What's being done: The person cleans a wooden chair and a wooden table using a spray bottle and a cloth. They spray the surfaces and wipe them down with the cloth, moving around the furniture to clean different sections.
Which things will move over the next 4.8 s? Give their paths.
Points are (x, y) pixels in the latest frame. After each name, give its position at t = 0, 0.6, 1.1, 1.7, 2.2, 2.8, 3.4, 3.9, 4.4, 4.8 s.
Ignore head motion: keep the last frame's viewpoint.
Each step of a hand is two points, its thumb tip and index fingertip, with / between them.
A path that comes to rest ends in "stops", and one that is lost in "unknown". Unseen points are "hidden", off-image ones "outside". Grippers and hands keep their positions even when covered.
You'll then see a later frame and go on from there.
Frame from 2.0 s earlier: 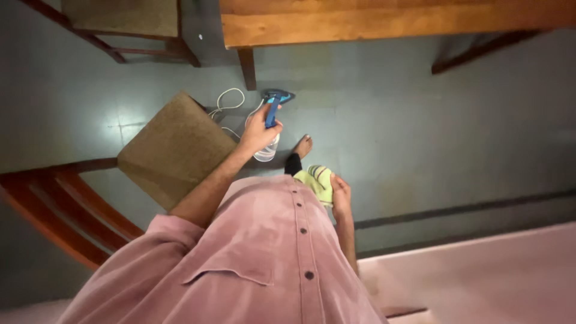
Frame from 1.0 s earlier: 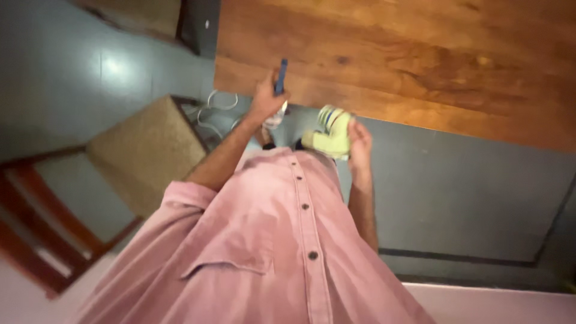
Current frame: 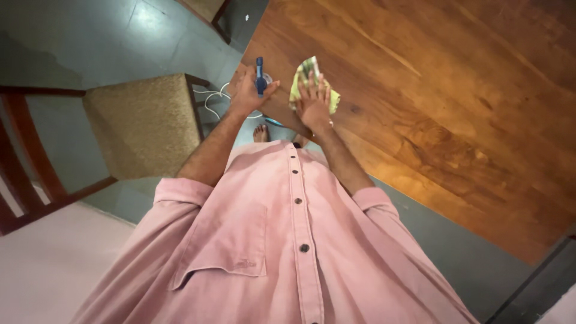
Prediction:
clear spray bottle with blue trigger: (263, 82) (277, 57) (271, 64) (267, 62) (264, 67) (265, 67) (268, 67) (270, 72) (340, 51) (403, 69)
yellow-green striped cloth: (312, 87) (342, 82) (351, 125) (358, 132) (313, 107) (336, 95) (371, 93) (373, 90) (396, 87) (455, 119)
left hand: (278, 84)/(259, 74) (290, 68)/(281, 54) (279, 78)/(273, 63) (276, 76)/(264, 55) (275, 76)/(262, 66) (278, 77)/(264, 62) (281, 80)/(268, 64) (284, 82)/(275, 58) (351, 51)/(352, 29) (410, 75)/(404, 62)
right hand: (298, 98)/(300, 75) (329, 83)/(337, 77) (336, 122)/(349, 109) (341, 136)/(349, 118) (299, 127)/(295, 114) (319, 109)/(314, 96) (347, 99)/(362, 81) (356, 105)/(356, 84) (376, 103)/(383, 82) (433, 120)/(446, 103)

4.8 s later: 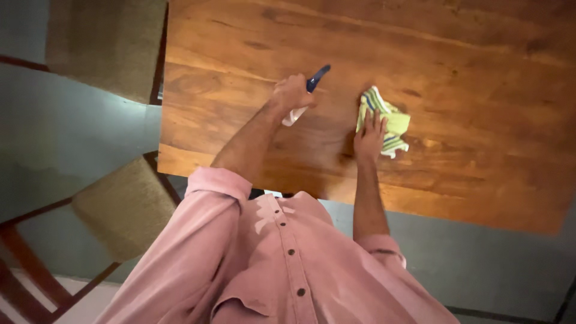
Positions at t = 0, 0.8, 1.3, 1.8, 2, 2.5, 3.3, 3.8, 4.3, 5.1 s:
clear spray bottle with blue trigger: (302, 99) (198, 121) (267, 113) (283, 109) (280, 107) (272, 109) (209, 124) (209, 122) stops
yellow-green striped cloth: (383, 121) (310, 102) (325, 77) (320, 81) (317, 82) (306, 82) (278, 70) (359, 55) (328, 93) (327, 92)
left hand: (309, 103)/(302, 92) (213, 118)/(205, 114) (274, 114)/(270, 108) (290, 113)/(286, 107) (290, 113)/(289, 101) (278, 115)/(287, 92) (224, 119)/(216, 115) (224, 124)/(218, 116) (225, 129)/(220, 121) (223, 128)/(222, 121)
right hand: (363, 128)/(368, 109) (304, 121)/(294, 106) (333, 73)/(331, 68) (334, 77)/(322, 71) (331, 80)/(321, 73) (313, 78)/(309, 73) (269, 100)/(261, 83) (325, 62)/(351, 44) (308, 118)/(318, 99) (304, 114)/(314, 93)

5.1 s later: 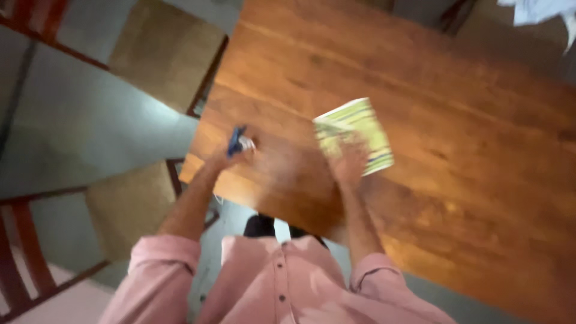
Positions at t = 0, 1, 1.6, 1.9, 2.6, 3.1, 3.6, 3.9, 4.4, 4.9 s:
clear spray bottle with blue trigger: (241, 143) (240, 148) (238, 140) (236, 143) (235, 140) (239, 141) (252, 141) (258, 140) (307, 150) (316, 153)
yellow-green striped cloth: (354, 137) (366, 186) (348, 150) (448, 165) (320, 111) (441, 175) (408, 127) (428, 185) (451, 156) (414, 161)
left hand: (250, 151)/(250, 144) (251, 153)/(249, 148) (250, 146)/(245, 137) (248, 147)/(241, 135) (247, 143)/(237, 131) (252, 140)/(242, 125) (264, 143)/(258, 134) (268, 143)/(261, 141) (321, 156)/(314, 149) (329, 152)/(321, 143)
right hand: (328, 153)/(341, 136) (338, 192)/(353, 174) (326, 170)/(335, 150) (416, 166)/(439, 153) (303, 139)/(306, 115) (409, 170)/(438, 161) (377, 131)/(397, 114) (399, 185)/(421, 171) (422, 159)/(444, 146) (388, 179)/(402, 160)

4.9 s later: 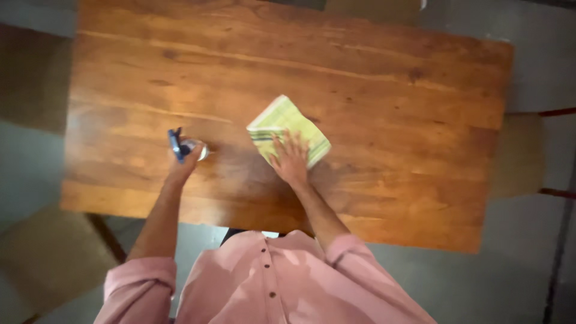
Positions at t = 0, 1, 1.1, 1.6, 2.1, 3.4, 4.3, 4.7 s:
clear spray bottle with blue trigger: (187, 148) (197, 151) (197, 146) (197, 147) (155, 151) (156, 147) stops
yellow-green striped cloth: (288, 133) (300, 96) (287, 111) (285, 119) (257, 124) (239, 108) (211, 125) (299, 118)
left hand: (200, 144)/(191, 137) (210, 145)/(193, 132) (210, 146)/(201, 139) (208, 151)/(201, 145) (168, 154)/(165, 150) (169, 149)/(162, 148) (166, 147)/(159, 144) (172, 146)/(166, 146)
right hand: (271, 156)/(275, 135) (284, 119)/(286, 98) (275, 138)/(274, 117) (279, 143)/(285, 120) (255, 155)/(254, 138) (230, 136)/(232, 126) (219, 151)/(217, 138) (275, 125)/(297, 109)

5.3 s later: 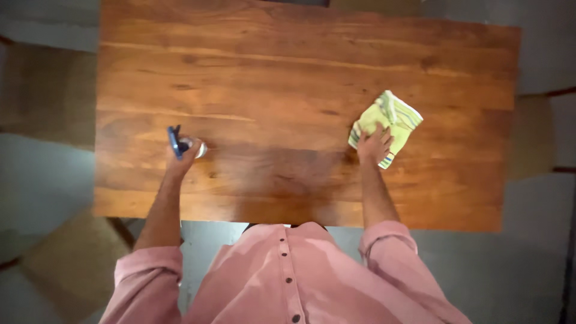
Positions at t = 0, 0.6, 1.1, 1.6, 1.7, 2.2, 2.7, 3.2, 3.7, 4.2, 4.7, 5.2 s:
clear spray bottle with blue trigger: (186, 146) (241, 147) (249, 151) (267, 160) (270, 162) (291, 174) (305, 182) (339, 185) (395, 176) (387, 171) (363, 163) (372, 174)
yellow-green striped cloth: (386, 127) (399, 127) (355, 139) (424, 143) (384, 134) (430, 202) (415, 177) (416, 155) (466, 162) (441, 144) (435, 113) (490, 146)
left hand: (199, 142)/(193, 139) (254, 147)/(248, 141) (262, 150)/(252, 141) (278, 160)/(273, 153) (283, 162)/(279, 159) (304, 178)/(296, 174) (319, 182)/(305, 170) (350, 184)/(333, 168) (406, 174)/(399, 158) (398, 168)/(390, 150) (374, 161)/(368, 159) (380, 171)/(378, 169)
right hand: (362, 132)/(379, 123) (384, 140)/(396, 127) (349, 166)/(348, 149) (399, 142)/(415, 132) (369, 155)/(374, 138) (405, 195)/(423, 188) (408, 195)/(411, 181) (407, 174)/(410, 159) (446, 177)/(454, 163) (434, 162)/(437, 145) (418, 133)/(422, 116) (465, 154)/(476, 142)

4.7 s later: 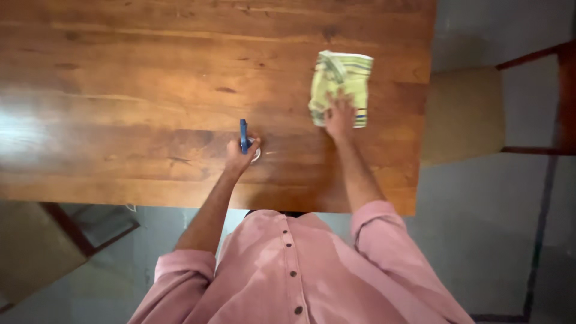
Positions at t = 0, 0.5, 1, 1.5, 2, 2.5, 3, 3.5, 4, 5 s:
clear spray bottle with blue trigger: (248, 143) (248, 154) (250, 155) (249, 154) (250, 156) (277, 169) (279, 168) (279, 170) (295, 200) (296, 273)
yellow-green striped cloth: (341, 89) (396, 124) (305, 125) (392, 87) (382, 141) (321, 88) (326, 107) (327, 116) (394, 135) (356, 201)
left hand: (258, 141)/(256, 139) (258, 151)/(255, 149) (259, 152)/(256, 149) (258, 149)/(253, 145) (257, 148)/(252, 147) (285, 161)/(280, 159) (285, 160)/(281, 158) (286, 161)/(282, 159) (301, 192)/(288, 184) (302, 268)/(302, 265)
right hand: (326, 111)/(328, 92) (372, 133)/(385, 119) (303, 151)/(301, 135) (369, 102)/(379, 86) (374, 160)/(374, 146) (319, 116)/(313, 101) (338, 123)/(334, 112) (338, 148)/(333, 137) (377, 156)/(382, 139) (358, 225)/(353, 210)

